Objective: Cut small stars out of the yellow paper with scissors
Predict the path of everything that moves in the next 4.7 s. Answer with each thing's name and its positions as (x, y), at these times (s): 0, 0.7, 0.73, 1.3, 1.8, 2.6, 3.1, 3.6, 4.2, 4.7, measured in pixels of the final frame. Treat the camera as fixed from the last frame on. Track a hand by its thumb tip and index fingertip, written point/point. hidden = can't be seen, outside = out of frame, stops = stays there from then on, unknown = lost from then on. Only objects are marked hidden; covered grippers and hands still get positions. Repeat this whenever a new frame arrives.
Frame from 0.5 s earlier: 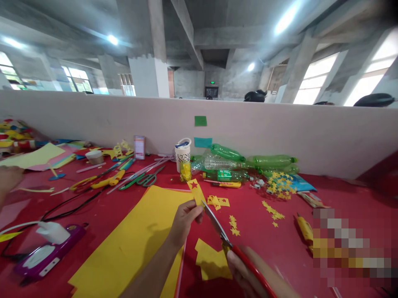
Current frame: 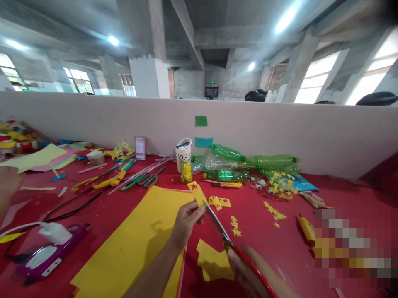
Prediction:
yellow paper strip with star cutout: (197, 194) (197, 193) (197, 193) (207, 194) (209, 194) (209, 204) (209, 206) (209, 206) (211, 199) (211, 196)
left hand: (205, 206)/(203, 219) (203, 207)/(204, 218) (203, 207)/(204, 218) (199, 203)/(199, 211) (202, 206)/(203, 215) (200, 205)/(200, 215) (201, 205)/(200, 216) (200, 205)/(199, 216) (200, 205)/(199, 213) (203, 207)/(201, 217)
right hand: (230, 252)/(227, 263) (224, 254)/(232, 268) (224, 253)/(232, 268) (226, 251)/(233, 265) (226, 251)/(232, 264) (229, 250)/(241, 271) (229, 250)/(243, 271) (228, 254)/(238, 270) (233, 253)/(233, 265) (232, 254)/(231, 269)

